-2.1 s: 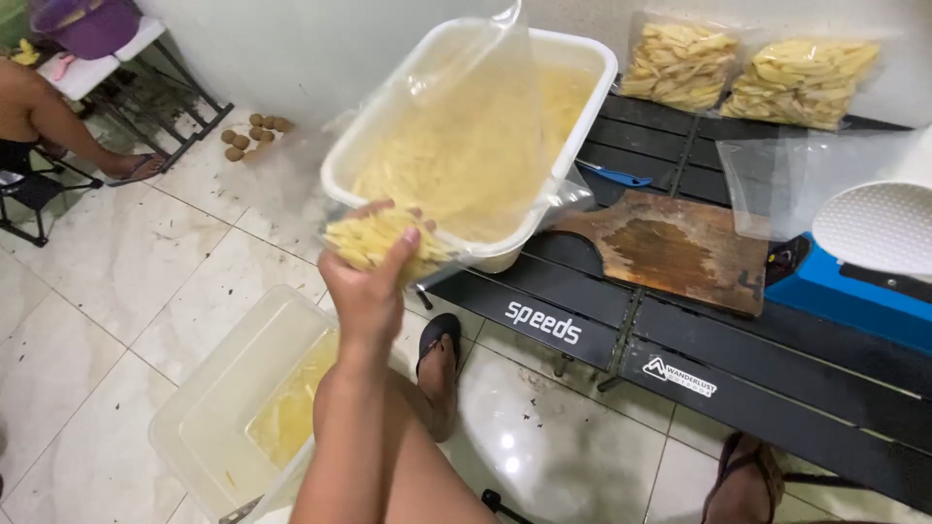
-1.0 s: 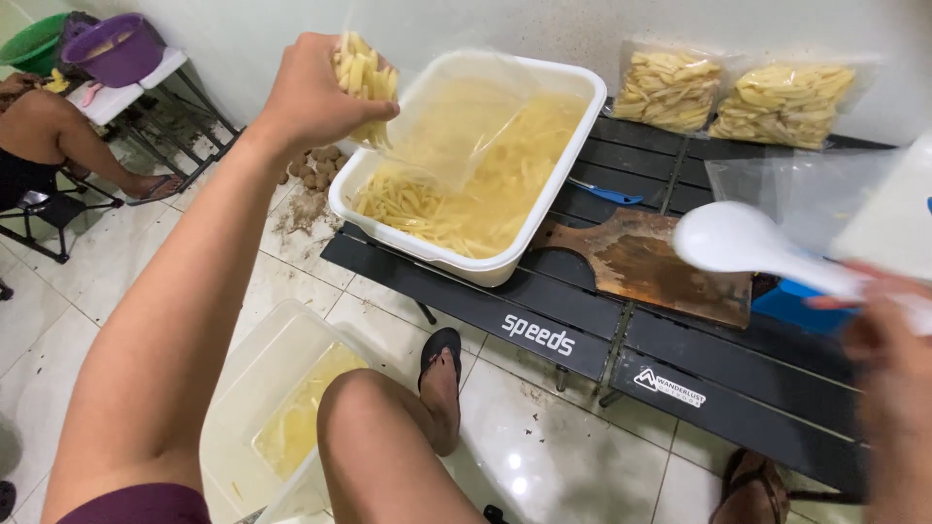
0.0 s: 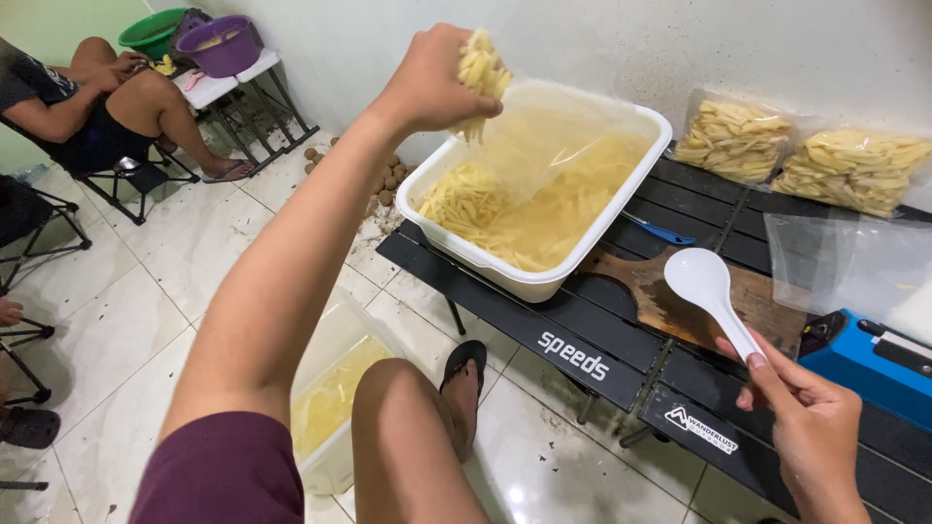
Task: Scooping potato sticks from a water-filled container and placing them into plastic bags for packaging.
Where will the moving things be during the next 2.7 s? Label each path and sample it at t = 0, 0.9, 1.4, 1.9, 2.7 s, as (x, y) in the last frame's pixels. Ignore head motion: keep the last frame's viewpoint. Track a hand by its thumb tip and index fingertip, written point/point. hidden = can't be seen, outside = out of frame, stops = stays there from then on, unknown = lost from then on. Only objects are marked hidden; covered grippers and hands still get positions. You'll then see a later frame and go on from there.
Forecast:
clear plastic bag partly filled with potato sticks: (517, 124) (515, 232) (648, 307) (694, 362) (715, 389)
white plastic rice spoon: (719, 306) (751, 330) (775, 401) (798, 466) (782, 478)
left hand: (495, 111)/(477, 92) (486, 276)/(488, 243) (580, 343)/(582, 300) (623, 387)/(633, 349) (640, 394)/(659, 375)
right hand: (753, 353)/(751, 326) (822, 362)/(811, 350) unknown

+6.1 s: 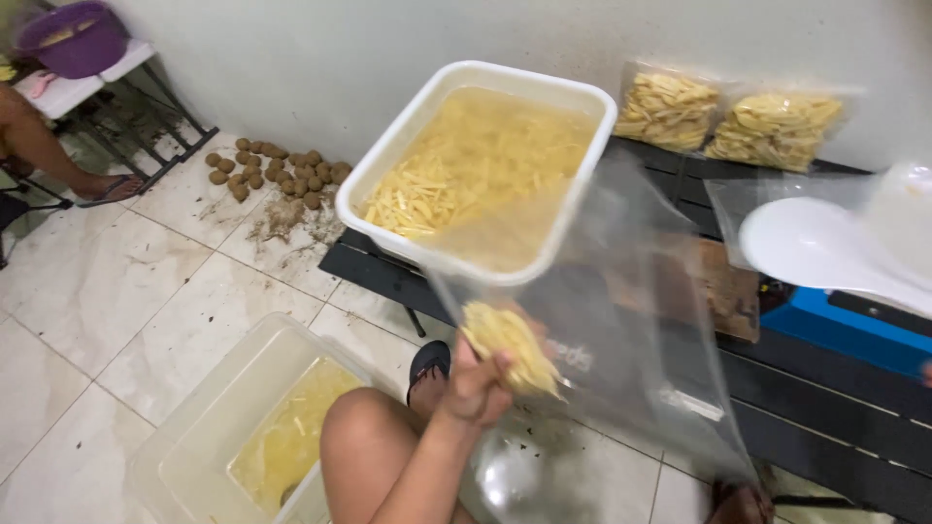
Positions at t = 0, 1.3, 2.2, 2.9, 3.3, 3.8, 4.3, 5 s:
clear plastic bag partly filled with potato sticks: (575, 313) (331, 230) (357, 223) (356, 226) (360, 224) (355, 225) (393, 217) (386, 219)
white plastic rice spoon: (852, 265) (513, 176) (531, 182) (539, 182) (518, 204) (532, 186) (547, 195) (527, 198)
left hand: (514, 354)/(499, 311) (295, 282)/(316, 260) (320, 260)/(348, 257) (324, 259)/(348, 259) (327, 257)/(348, 257) (318, 259)/(341, 258) (358, 248)/(376, 252) (339, 251)/(359, 248)
right hand: (925, 354)/(898, 314) (529, 161)/(535, 173) (569, 158)/(557, 168) (575, 158)/(578, 166) (540, 190)/(539, 193) (571, 163)/(566, 173) (589, 170)/(579, 168) (571, 180)/(559, 183)

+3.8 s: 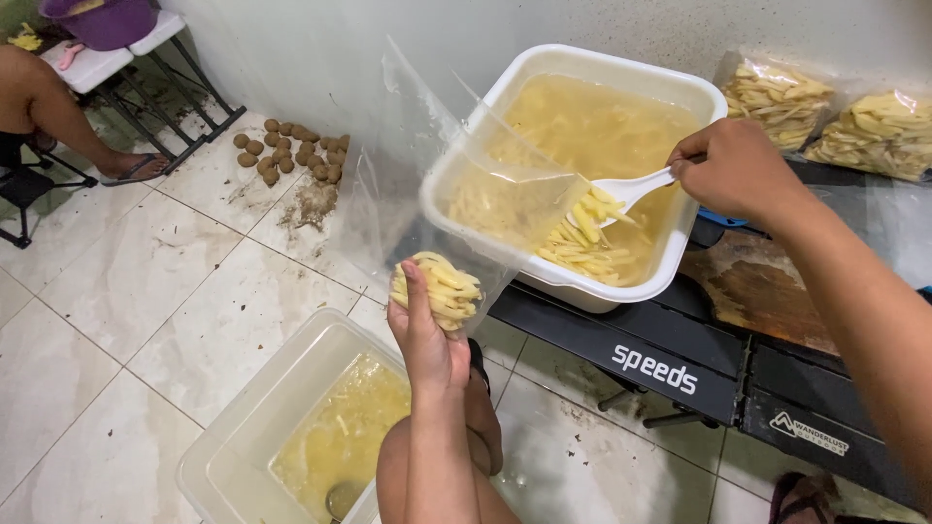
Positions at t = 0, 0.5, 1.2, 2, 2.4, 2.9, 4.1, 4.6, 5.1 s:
clear plastic bag partly filled with potato sticks: (444, 230) (490, 224) (478, 225) (457, 223) (461, 226) (458, 227) (445, 233) stops
white plastic rice spoon: (629, 191) (640, 200) (622, 204) (651, 184) (638, 209) (616, 223) (620, 231) (625, 238) (624, 248)
left hand: (407, 268)/(423, 265) (455, 259)/(463, 260) (430, 260)/(442, 255) (421, 263)/(435, 254) (430, 264)/(434, 263) (405, 283)/(419, 252) (378, 303)/(418, 279) (378, 285)/(418, 272) (382, 281)/(420, 258)
right hand: (682, 167)/(669, 178) (697, 176)/(680, 172) (682, 187)/(661, 188) (716, 160)/(695, 162) (690, 182)/(674, 189) (658, 193)/(645, 196) (666, 205)/(654, 209) (666, 219)/(656, 221) (676, 234)/(662, 240)

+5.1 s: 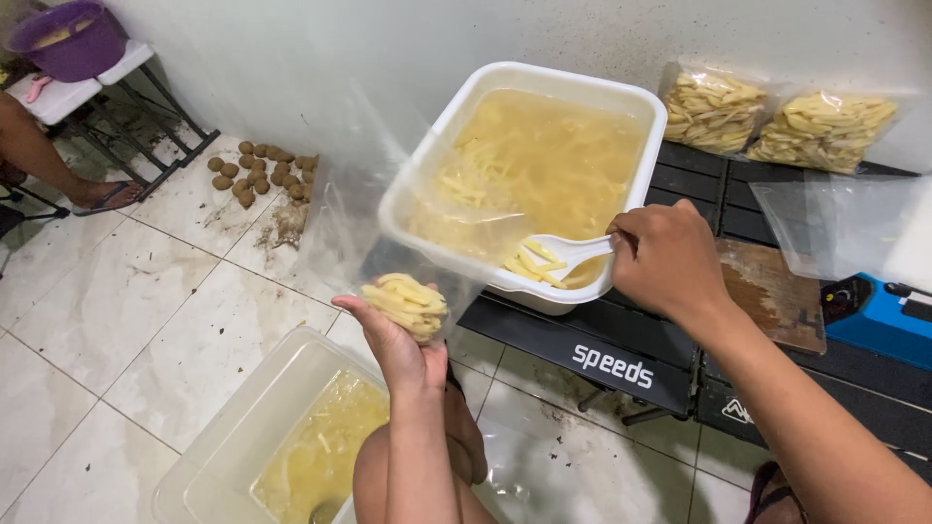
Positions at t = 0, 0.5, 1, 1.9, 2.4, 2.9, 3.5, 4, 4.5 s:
clear plastic bag partly filled with potato sticks: (405, 245) (404, 241) (428, 240) (471, 239) (480, 242) (489, 240) (693, 283) (804, 323) (790, 340)
white plastic rice spoon: (575, 252) (579, 235) (643, 164) (631, 145) (589, 191) (548, 228) (785, 286) (909, 355) (899, 381)
spoonful of potato sticks: (536, 261) (541, 243) (594, 167) (570, 158) (536, 210) (497, 255) (677, 322) hidden hidden
left hand: (339, 296)/(381, 272) (341, 296)/(381, 272) (353, 296)/(402, 280) (382, 285)/(423, 277) (403, 285)/(434, 279) (451, 285)/(451, 269) (643, 337)/(605, 303) (737, 353)/(721, 327) (728, 352)/(713, 319)
right hand: (622, 236)/(610, 242) (631, 217)/(621, 231) (704, 147)/(687, 155) (703, 115)/(688, 120) (652, 155)/(631, 149) (581, 211)/(578, 195) (841, 241)/(828, 248) outside outside

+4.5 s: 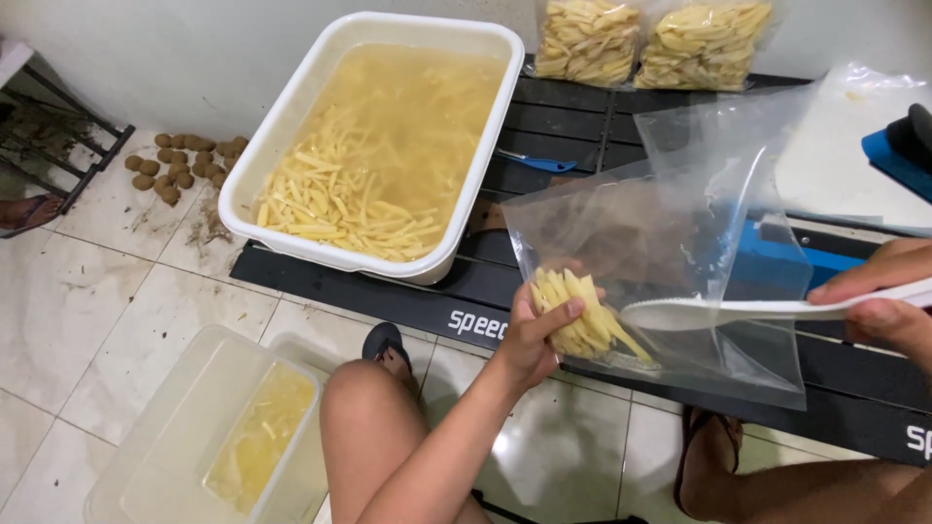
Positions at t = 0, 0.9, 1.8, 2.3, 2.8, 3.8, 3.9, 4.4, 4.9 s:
clear plastic bag partly filled with potato sticks: (641, 284) (631, 298) (623, 279) (620, 283) (624, 289) (633, 292) (633, 292) (618, 279) (614, 270)
white plastic rice spoon: (750, 310) (723, 325) (719, 294) (708, 274) (689, 263) (687, 290) (687, 301) (744, 277) (699, 290)
left hand: (580, 304)/(576, 271) (565, 325)/(570, 272) (582, 325)/(552, 264) (572, 311)/(556, 273) (535, 276)/(559, 267) (577, 322)/(569, 267) (580, 322)/(568, 265) (565, 305)/(550, 255) (578, 310)/(551, 257)
right hand: (848, 302)/(812, 296) (777, 318)/(749, 311) (763, 244)/(750, 267) (776, 239)/(752, 248) (741, 253)/(721, 249) (749, 299)/(705, 281) (750, 308)/(710, 299) (844, 280)/(799, 265) (750, 264)/(724, 272)

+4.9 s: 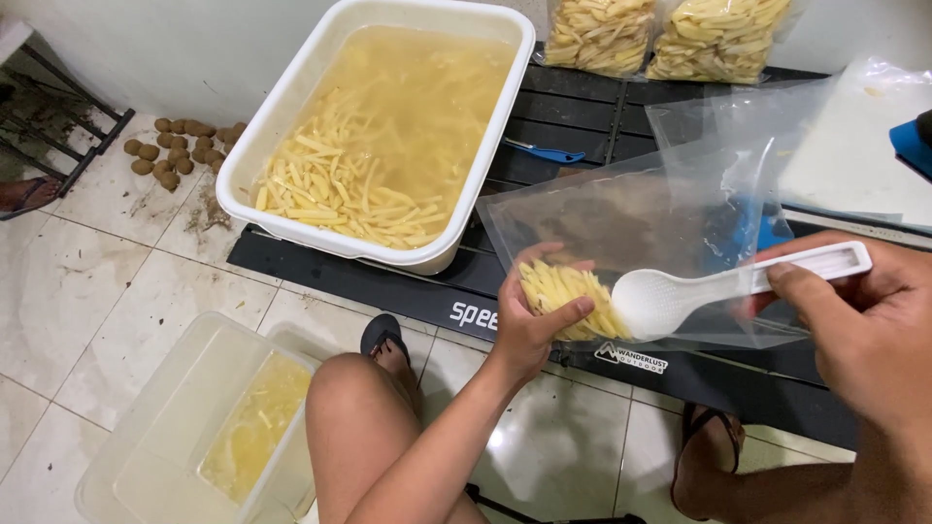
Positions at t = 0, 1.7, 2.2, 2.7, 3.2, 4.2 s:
clear plastic bag partly filled with potato sticks: (626, 265) (180, 213) (129, 214) (141, 222) (157, 214) (182, 208)
white plastic rice spoon: (717, 287) (612, 153) (313, 183) (331, 183) (408, 116) (457, 151)
left hand: (588, 306)/(560, 251) (223, 255)/(179, 221) (159, 288)/(137, 261) (164, 296)/(133, 260) (174, 294)/(145, 254) (196, 282)/(172, 246)
right hand: (773, 261)/(744, 268) (699, 145)/(681, 143) (350, 161)/(339, 162) (366, 165)/(383, 168) (421, 103)/(441, 98) (472, 131)/(480, 144)

